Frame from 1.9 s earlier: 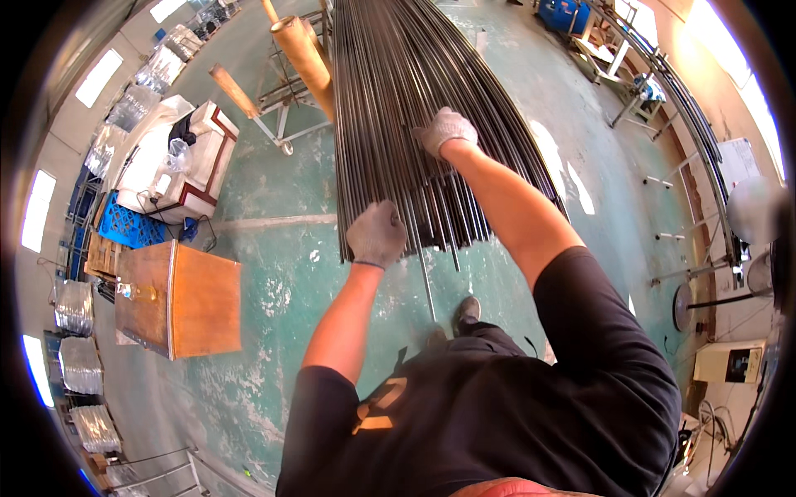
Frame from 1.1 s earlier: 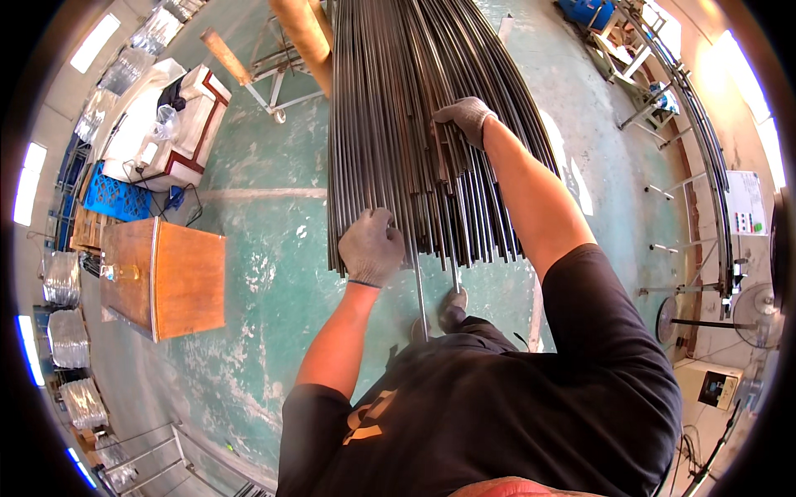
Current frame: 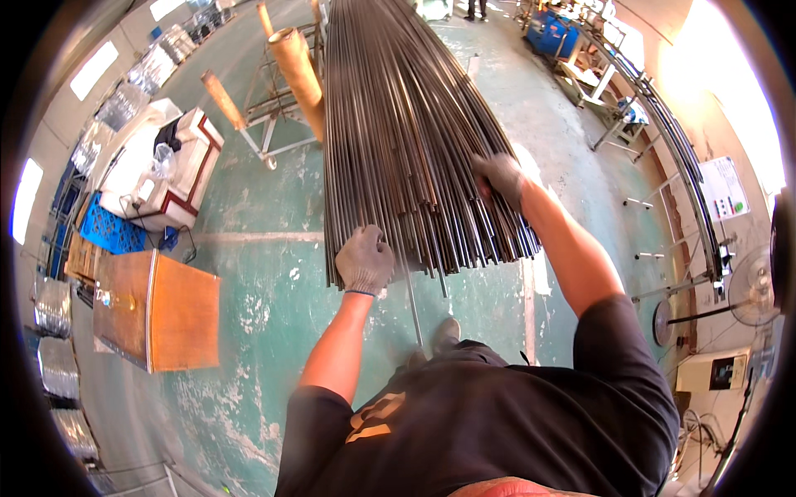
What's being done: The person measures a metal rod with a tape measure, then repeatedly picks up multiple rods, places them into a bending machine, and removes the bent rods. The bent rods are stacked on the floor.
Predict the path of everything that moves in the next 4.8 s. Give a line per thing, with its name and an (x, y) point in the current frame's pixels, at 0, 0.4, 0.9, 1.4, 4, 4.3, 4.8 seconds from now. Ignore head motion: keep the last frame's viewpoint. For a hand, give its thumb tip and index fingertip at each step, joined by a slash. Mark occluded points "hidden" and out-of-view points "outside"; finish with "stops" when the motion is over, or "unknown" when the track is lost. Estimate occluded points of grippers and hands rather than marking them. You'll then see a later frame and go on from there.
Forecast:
bundle of long dark metal rods: (442, 106) (504, 222) (500, 308) (516, 371) outside outside hidden
left hand: (379, 243)/(377, 237) (378, 248)/(381, 243) (504, 361)/(507, 359) (510, 361)/(514, 364) unknown
right hand: (475, 162)/(486, 191) (556, 438)/(556, 444) (533, 446)/(528, 451) (527, 481)/(530, 478) outside unknown

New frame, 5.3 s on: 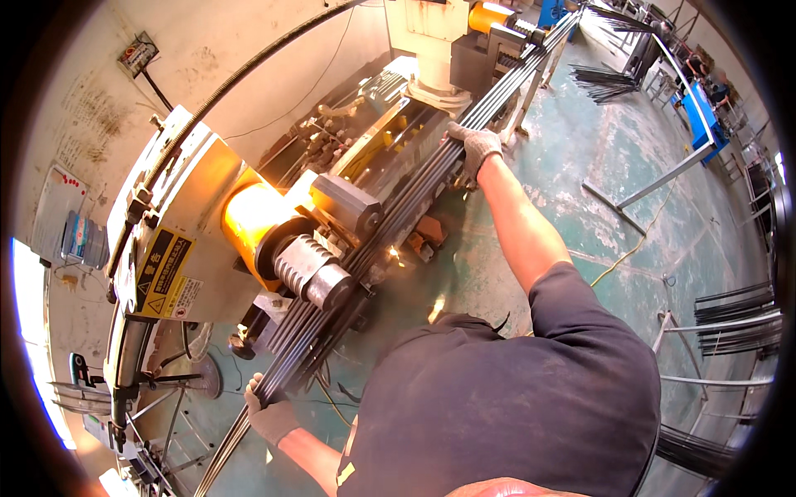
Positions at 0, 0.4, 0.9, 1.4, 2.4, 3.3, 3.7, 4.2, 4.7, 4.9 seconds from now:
bundle of long dark metal rods: (388, 230) (404, 181) (406, 175) (395, 184) (377, 220) (392, 162) stops
left hand: (245, 391)/(248, 385) (235, 387)/(238, 377) (235, 391)/(239, 382) (242, 392)/(250, 379) (242, 387)/(251, 373) (351, 382)/(351, 382) (426, 299)/(422, 300) (524, 179)/(519, 183) (572, 124)/(570, 128) (591, 100)/(588, 103)
right hand: (450, 125)/(453, 130) (457, 102)/(458, 107) (452, 101)/(452, 107) (410, 144)/(410, 145) (428, 138)/(428, 140) (461, 122)/(455, 132) (500, 169)/(491, 187) (602, 175)/(595, 185) (621, 161)/(619, 165) (617, 115)/(617, 119)

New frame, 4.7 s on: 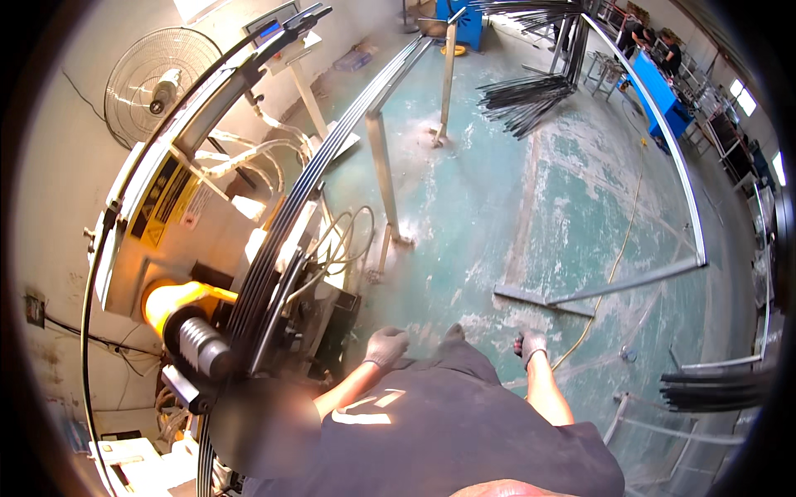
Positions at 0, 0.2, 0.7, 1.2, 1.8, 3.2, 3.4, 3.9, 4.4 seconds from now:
bundle of long dark metal rods: (239, 342) (239, 342) (239, 342) (239, 342) (363, 105) (403, 57) (407, 56) (403, 74) (406, 62)
left hand: (407, 335)/(407, 336) (442, 278)/(441, 278) (431, 137)/(434, 142) (388, 94)/(397, 97) (388, 86)/(392, 93) (428, 43)/(433, 44) (431, 40)/(437, 42) (436, 51)/(439, 54) (437, 55)/(437, 58)
right hand: (522, 324)/(518, 332) (519, 243)/(519, 252) (483, 84)/(485, 90) (435, 15)/(432, 19) (399, 69)/(395, 77) (430, 42)/(425, 53) (430, 41)/(425, 53) (425, 55)/(419, 66) (430, 45)/(425, 55)

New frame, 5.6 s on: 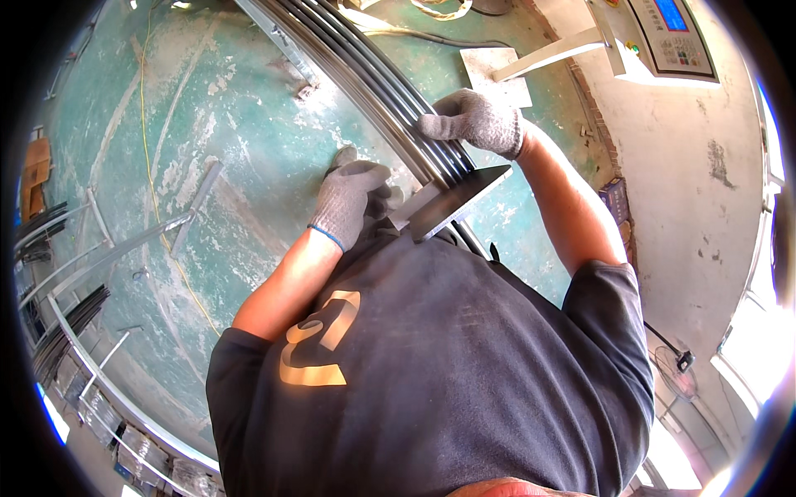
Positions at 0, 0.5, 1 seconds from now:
right hand: (414, 129)/(428, 131) (413, 137)/(420, 137) (457, 110)/(445, 125)

